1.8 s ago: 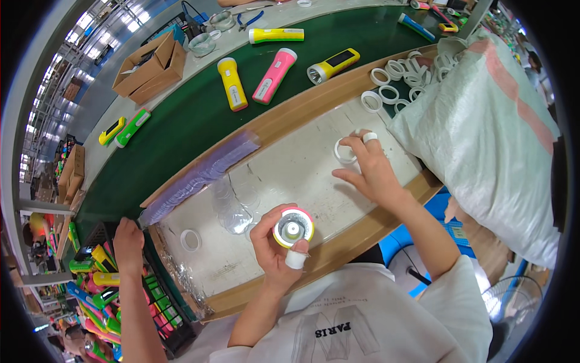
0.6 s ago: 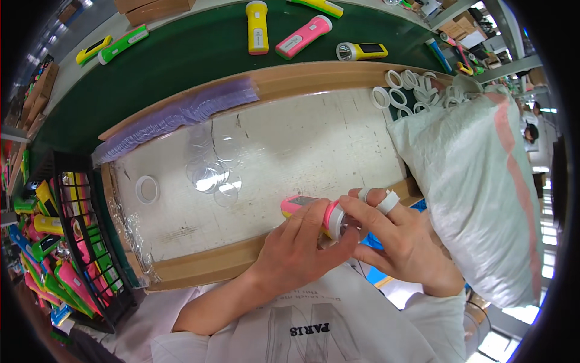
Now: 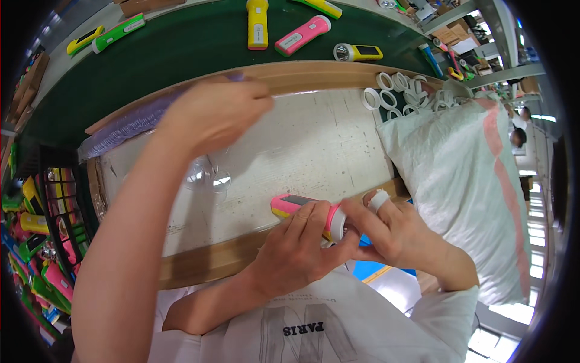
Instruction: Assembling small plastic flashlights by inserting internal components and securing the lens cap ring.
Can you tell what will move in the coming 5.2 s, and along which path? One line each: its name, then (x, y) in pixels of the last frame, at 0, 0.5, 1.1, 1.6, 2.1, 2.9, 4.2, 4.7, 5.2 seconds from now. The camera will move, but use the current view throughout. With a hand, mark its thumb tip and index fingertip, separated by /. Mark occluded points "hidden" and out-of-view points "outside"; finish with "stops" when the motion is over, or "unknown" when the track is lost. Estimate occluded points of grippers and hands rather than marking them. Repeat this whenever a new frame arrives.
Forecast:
pink and yellow flashlight: (306, 214) (314, 219) (318, 198) (307, 186) (304, 190) (235, 58) stops
white plastic cap ring: (338, 224) (342, 227) (350, 195) (339, 172) (328, 149) (272, 47) stops
pink and yellow flashlight: hidden hidden hidden hidden hidden hidden (38, 222) (161, 187) (295, 187)
left hand: (334, 236)/(350, 229) (331, 233)/(346, 229) (329, 213)/(350, 192) (326, 207)/(304, 182) (328, 185)/(323, 181) (219, 112)/(220, 101) (38, 211)/(18, 212) (141, 187)/(127, 110) (299, 206)/(279, 151)
right hand: (347, 250)/(349, 207) (353, 245)/(350, 209) (340, 214)/(360, 183) (321, 158)/(323, 152) (360, 130)/(322, 132) (361, 125)/(362, 117) (265, 191)/(264, 190) (288, 160)/(278, 160) (323, 204)/(320, 199)

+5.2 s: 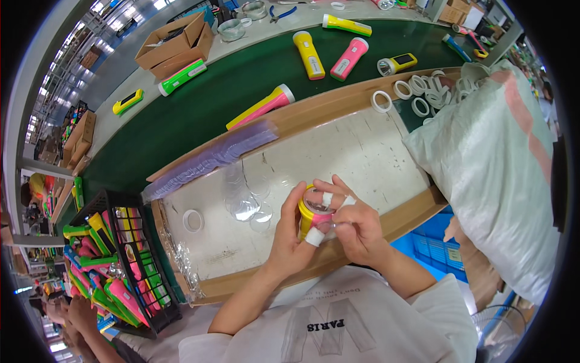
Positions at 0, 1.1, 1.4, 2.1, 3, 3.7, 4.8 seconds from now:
pink and yellow flashlight: (314, 211) (332, 244) (329, 240) (319, 235) (321, 244) stops
white plastic cap ring: hidden (338, 198) (338, 198) (341, 232) (341, 251) (347, 249) (349, 258)
clear plastic lens disc: hidden (342, 242) (334, 237) (323, 234) hidden hidden hidden
left hand: (326, 227)/(302, 182) (354, 258)/(333, 218) (344, 253)/(329, 220) (337, 248)/(318, 213) (346, 258)/(352, 258) (350, 263)/(350, 264) (350, 267)/(351, 266)
right hand: (333, 222)/(331, 218) (337, 229)/(329, 213) (342, 223)/(341, 193) (347, 251)/(340, 218) (360, 270)/(348, 234) (371, 271)/(342, 263) (372, 272)/(353, 247)

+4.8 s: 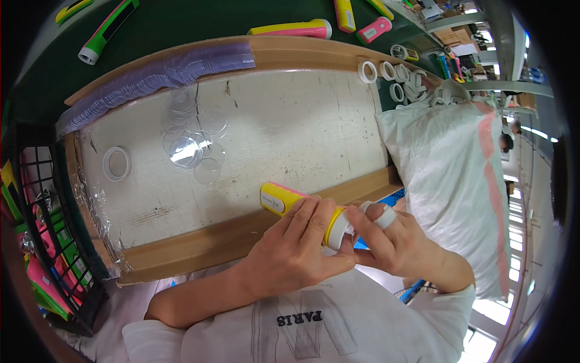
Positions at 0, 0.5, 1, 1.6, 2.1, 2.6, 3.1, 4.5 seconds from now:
pink and yellow flashlight: (302, 211) (309, 212) (314, 208) (315, 213) (371, 226) (365, 206) (464, 218) (273, 22)
white plastic cap ring: (339, 231) (340, 230) (344, 218) (342, 219) (361, 198) (389, 202) (408, 205) outside
left hand: (331, 239)/(337, 239) (335, 245)/(342, 241) (332, 239)/(340, 237) (330, 235)/(338, 233) (318, 208)/(330, 167) (411, 111)/(405, 105) (430, 156)/(432, 138) (243, 14)/(241, 4)
right hand: (354, 246)/(348, 219) (352, 241)/(352, 209) (346, 245)/(357, 203) (346, 241)/(350, 200) (338, 214)/(356, 174) (343, 164)/(337, 156) (388, 185)/(355, 179) (317, 114)/(325, 88)

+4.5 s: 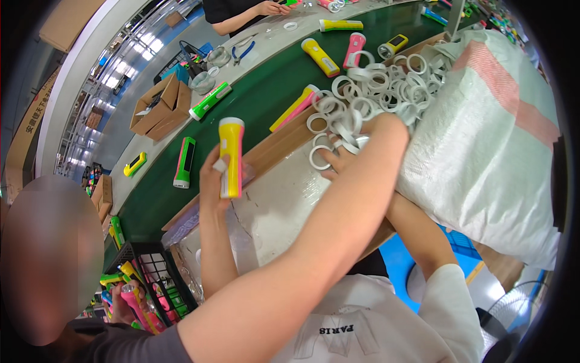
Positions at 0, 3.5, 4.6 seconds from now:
pink and yellow flashlight: (231, 158) (278, 86) (278, 86)
white plastic cap ring: (231, 123) (262, 74) (262, 74)
white plastic cap ring: hidden (334, 236) (338, 205)
left hand: (222, 157)/(223, 144) (172, 296)/(172, 287) (116, 253)/(96, 245)
right hand: (326, 177)/(320, 155) (322, 239)/(322, 237) (329, 194)/(334, 194)

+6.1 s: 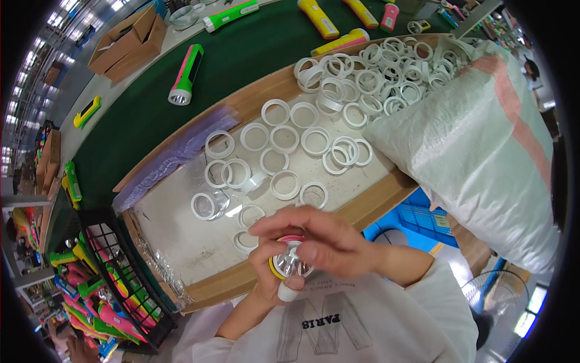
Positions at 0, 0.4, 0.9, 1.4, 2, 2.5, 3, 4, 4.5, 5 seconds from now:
pink and yellow flashlight: (290, 259) (285, 249) (285, 243) (284, 235) (287, 239) (289, 235) (293, 231) (304, 245) stops
white plastic cap ring: (314, 195) (314, 195) (314, 195) (314, 195) (314, 195) (315, 195) (328, 191) (335, 253) (336, 257) (332, 260)
clear plastic lens disc: hidden hidden hidden (296, 199) (289, 237) (289, 233) (295, 228) hidden hidden hidden
left hand: (305, 277)/(279, 237) (299, 274)/(275, 233) (301, 269)/(278, 227) (303, 253)/(272, 214) (311, 270)/(273, 216) (299, 260)/(271, 213) (313, 244)/(281, 210) (338, 262)/(341, 260) (343, 265)/(345, 263) (340, 269)/(337, 270)
right hand: (295, 245)/(265, 221) (249, 130)/(245, 115) (246, 135)/(246, 120) (298, 217)/(279, 183) (302, 253)/(288, 233) (322, 214)/(320, 193) (341, 209)/(337, 188) (368, 263)/(322, 248) (363, 262)/(334, 241) (366, 271)/(332, 252)

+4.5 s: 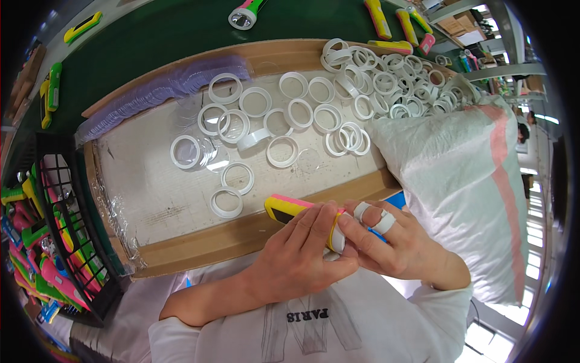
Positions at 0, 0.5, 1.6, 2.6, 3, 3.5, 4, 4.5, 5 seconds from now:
pink and yellow flashlight: (304, 217) (300, 217) (304, 217) (310, 233) (303, 176) (328, 201) (324, 207) (303, 190) (298, 202)
white plastic cap ring: (340, 234) (335, 237) (343, 233) (351, 185) (352, 170) (357, 199) (356, 199) (343, 182) (327, 196)
clear plastic lens disc: hidden hidden hidden hidden hidden hidden hidden (320, 187) (300, 201)
left hand: (337, 245)/(341, 243) (332, 248)/(331, 248) (330, 250)/(329, 252) (333, 234)/(336, 216) (314, 177)/(321, 155) (324, 218)/(330, 185) (326, 235)/(341, 190) (321, 216)/(312, 163) (308, 223)/(296, 186)
right hand: (358, 244)/(342, 216) (359, 254)/(337, 227) (349, 250)/(345, 218) (370, 237)/(332, 213) (348, 125)/(319, 124) (356, 198)/(353, 170) (341, 232)/(355, 201) (347, 208)/(322, 193) (331, 217)/(309, 189)

